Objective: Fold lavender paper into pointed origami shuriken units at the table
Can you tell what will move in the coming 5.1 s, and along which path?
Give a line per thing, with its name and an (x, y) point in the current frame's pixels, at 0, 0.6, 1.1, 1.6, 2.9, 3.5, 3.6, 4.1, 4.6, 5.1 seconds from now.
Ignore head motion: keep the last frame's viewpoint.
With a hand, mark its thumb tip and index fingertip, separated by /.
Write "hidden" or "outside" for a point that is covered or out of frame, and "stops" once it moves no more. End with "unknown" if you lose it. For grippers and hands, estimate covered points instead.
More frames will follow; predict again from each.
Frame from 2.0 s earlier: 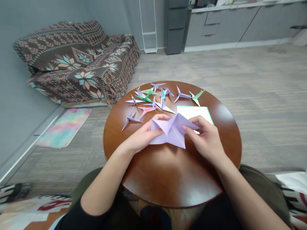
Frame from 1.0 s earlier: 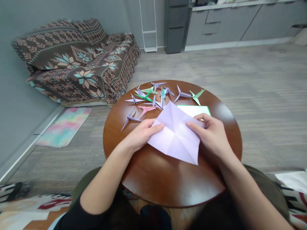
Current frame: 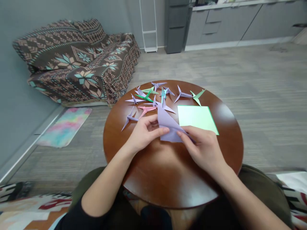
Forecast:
lavender origami paper sheet: (169, 127) (171, 127) (172, 133) (177, 132) (168, 141) (166, 140) (165, 140) (167, 129) (166, 130) (170, 130)
left hand: (173, 131)/(170, 125) (170, 128)/(164, 115) (176, 132)/(172, 125) (175, 144)/(174, 115) (176, 137)/(179, 130) (174, 140)/(170, 126) (173, 140)/(169, 127) (172, 130)/(170, 119) (166, 134)/(164, 113) (172, 133)/(173, 127)
right hand: (178, 134)/(173, 134) (184, 126)/(189, 116) (178, 131)/(187, 133) (185, 126)/(189, 128) (177, 137)/(180, 137) (175, 140)/(177, 130) (175, 142)/(173, 136) (180, 134)/(173, 137) (175, 134)/(172, 138) (176, 133)/(176, 137)

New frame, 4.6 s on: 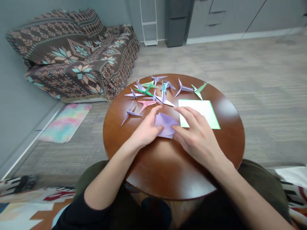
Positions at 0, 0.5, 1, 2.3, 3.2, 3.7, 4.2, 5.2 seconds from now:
lavender origami paper sheet: (166, 125) (170, 124) (175, 120) (179, 134) (179, 137) (181, 139) (181, 138) (181, 141)
left hand: (166, 129)/(164, 107) (172, 127)/(174, 121) (181, 130)/(182, 124) (180, 135)/(177, 133) (179, 137)/(176, 136) (180, 139)/(176, 137) (180, 137)/(176, 135) (181, 136)/(176, 142)
right hand: (175, 129)/(173, 132) (177, 127)/(177, 131) (182, 124)/(179, 127) (184, 132)/(188, 125) (181, 124)/(184, 122) (180, 126)/(185, 126) (176, 129)/(178, 132) (178, 128)/(179, 132)

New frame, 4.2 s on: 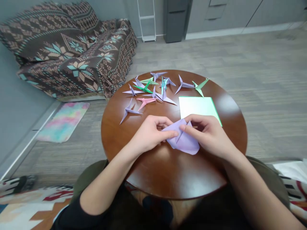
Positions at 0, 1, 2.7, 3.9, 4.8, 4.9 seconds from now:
lavender origami paper sheet: (183, 136) (183, 139) (183, 136) (184, 137) (178, 130) (178, 129)
left hand: (182, 135)/(177, 134) (183, 135)/(177, 141) (185, 134)/(177, 139) (184, 130)/(179, 133) (178, 122)/(175, 126) (178, 122)/(174, 125)
right hand: (178, 127)/(179, 130) (179, 126)/(180, 131) (180, 136)/(180, 138) (177, 135)/(178, 134) (172, 137)/(185, 130) (172, 136)/(184, 129)

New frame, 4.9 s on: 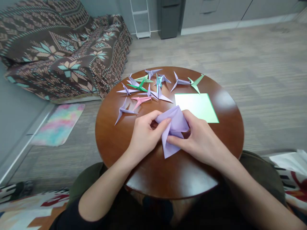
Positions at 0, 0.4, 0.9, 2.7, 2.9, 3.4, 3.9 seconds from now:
lavender origami paper sheet: (173, 128) (176, 123) (179, 131) (167, 116) (171, 117) (180, 113) (176, 113)
left hand: (172, 121)/(169, 124) (177, 124)/(173, 126) (179, 127)/(179, 130) unknown
right hand: (167, 135)/(178, 128) (183, 120)/(188, 118) (183, 123)/(182, 125) (169, 133)/(170, 119) (173, 128)/(178, 125) (183, 122)/(189, 114) (178, 123)/(178, 117)

